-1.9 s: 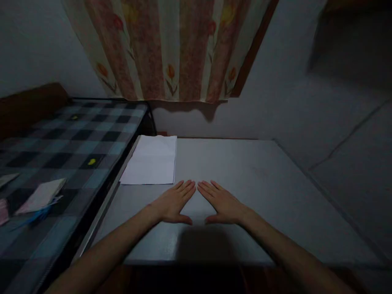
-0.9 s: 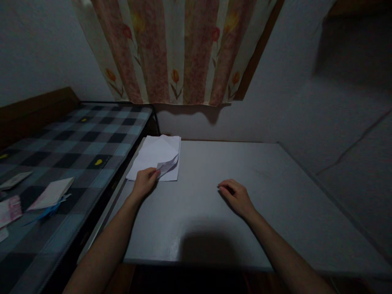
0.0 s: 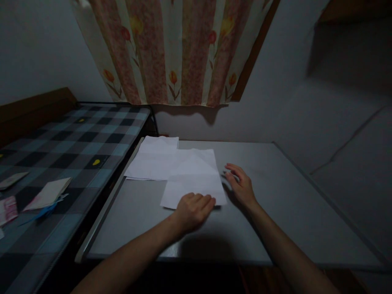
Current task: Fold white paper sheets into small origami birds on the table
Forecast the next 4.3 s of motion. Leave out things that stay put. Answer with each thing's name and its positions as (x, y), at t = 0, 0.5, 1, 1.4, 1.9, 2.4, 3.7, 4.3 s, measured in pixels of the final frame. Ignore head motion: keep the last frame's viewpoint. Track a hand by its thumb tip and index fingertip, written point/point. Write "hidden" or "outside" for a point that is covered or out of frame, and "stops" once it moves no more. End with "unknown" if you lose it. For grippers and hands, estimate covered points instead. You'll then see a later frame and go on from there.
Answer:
white paper sheet: (194, 176) (214, 188) (211, 186) (211, 186) (211, 186) (208, 186) (207, 178) (204, 176)
left hand: (213, 209)/(216, 203) (207, 208)/(203, 178) (202, 208)/(198, 178) (199, 206)/(195, 178) (196, 206)/(193, 178) (177, 200)/(192, 185) (183, 184)/(182, 166) (207, 190)/(204, 172)
right hand: (228, 173)/(224, 167) (199, 190)/(197, 169) (225, 188)/(223, 170) (205, 189)/(203, 170) (224, 187)/(219, 175) (235, 189)/(225, 178) (228, 186)/(230, 170) (205, 190)/(203, 170)

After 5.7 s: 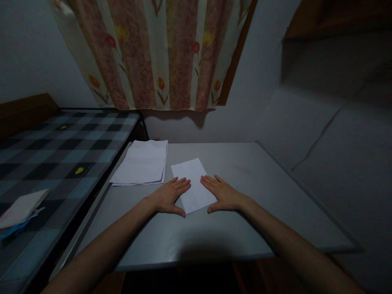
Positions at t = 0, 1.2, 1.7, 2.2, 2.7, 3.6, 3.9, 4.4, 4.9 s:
white paper sheet: (194, 185) (192, 176) (190, 178) (193, 177) (193, 177) (193, 173) (192, 171) stops
left hand: (184, 217)/(192, 186) (181, 185)/(181, 170) (185, 183)/(188, 173) (187, 186)/(183, 172) (189, 187)/(181, 171) (184, 180)/(179, 168) (183, 178)/(178, 170) (188, 189)/(191, 186) (189, 187)/(191, 183)
right hand: (208, 215)/(200, 181) (205, 180)/(206, 166) (190, 184)/(187, 172) (201, 182)/(201, 166) (195, 179)/(194, 167) (199, 165)/(197, 165) (199, 166)/(199, 167) (207, 186)/(199, 181) (207, 187)/(207, 189)

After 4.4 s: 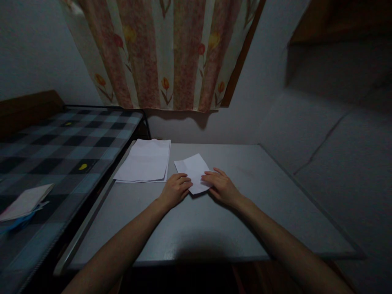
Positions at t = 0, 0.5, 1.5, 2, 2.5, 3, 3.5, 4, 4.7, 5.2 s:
left hand: (190, 188)/(193, 186) (191, 187)/(193, 183) (199, 205)/(202, 188) (189, 206)/(199, 188) (182, 195)/(192, 181) (187, 190)/(194, 183) (189, 183)/(191, 180) (198, 191)/(190, 179) (198, 192)/(193, 175) (198, 192)/(201, 182)
right hand: (209, 186)/(200, 181) (208, 187)/(208, 190) (205, 186)/(202, 177) (206, 184)/(208, 170) (205, 188)/(205, 172) unknown

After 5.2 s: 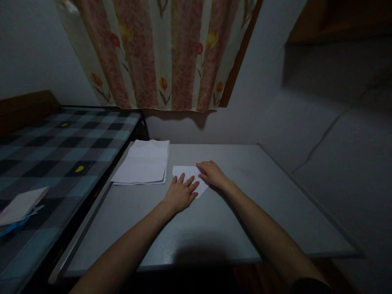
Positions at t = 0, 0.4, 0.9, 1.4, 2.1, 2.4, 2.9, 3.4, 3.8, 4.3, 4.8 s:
white paper sheet: (195, 178) (195, 178) (195, 179) (195, 181) (196, 180) (197, 181) (198, 155) (197, 178) stops
left hand: (197, 194)/(200, 183) (198, 195)/(197, 189) (197, 194)/(192, 177) unknown
right hand: (200, 175)/(196, 165) (199, 181)/(193, 177) (202, 194)/(198, 178) (212, 183)/(209, 177) (206, 181)/(202, 169) (206, 179)/(206, 175) (209, 161)/(207, 162) (207, 187)/(202, 185) (215, 186)/(212, 180) (220, 179)/(217, 172) (198, 212)/(195, 185)

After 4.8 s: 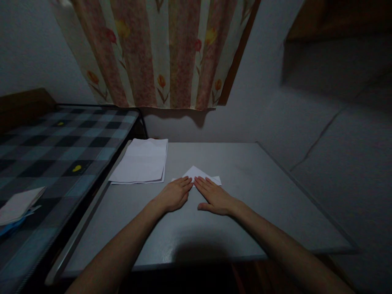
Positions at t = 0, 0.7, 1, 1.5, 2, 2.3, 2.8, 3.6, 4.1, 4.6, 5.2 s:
white paper sheet: (195, 177) (197, 177) (198, 177) (192, 165) (183, 172) (186, 173) (187, 177) (196, 185) stops
left hand: (189, 195)/(194, 184) (193, 200)/(193, 182) (194, 194)/(194, 180) (183, 176)/(186, 168) (183, 172)/(187, 167) (187, 178)/(186, 166) (184, 177)/(183, 178) (181, 185)/(191, 181) (188, 194)/(194, 185) (186, 193)/(195, 190) (193, 193)/(194, 193)
right hand: (197, 210)/(193, 184) (216, 190)/(209, 182) (217, 184)/(212, 185) (208, 167)/(205, 156) (185, 177)/(182, 165) (186, 177)/(185, 166) (192, 175)/(189, 168) (212, 184)/(204, 182) (204, 193)/(200, 185) (204, 198)/(195, 197) (204, 198)/(195, 197)

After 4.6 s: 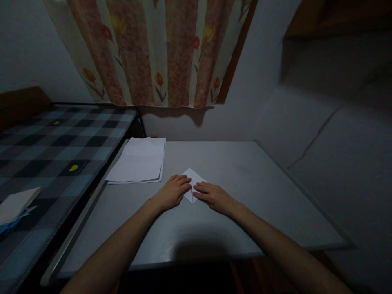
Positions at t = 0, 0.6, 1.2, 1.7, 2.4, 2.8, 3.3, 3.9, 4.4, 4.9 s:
left hand: (184, 192)/(193, 189) (190, 191)/(192, 192) (188, 191)/(189, 189) (189, 199)/(191, 191) (183, 184)/(186, 180) (181, 180)/(184, 178) (178, 183)/(189, 178) (179, 184)/(186, 180) (181, 181)/(186, 175) (179, 181)/(182, 173)
right hand: (202, 197)/(193, 196) (202, 197)/(192, 196) (203, 197)/(195, 194) (200, 200)/(196, 184) (202, 181)/(199, 182) (200, 178)/(199, 171) (200, 184)/(192, 177) (202, 177)/(202, 176) (201, 177)/(197, 173) (201, 179)/(198, 169)

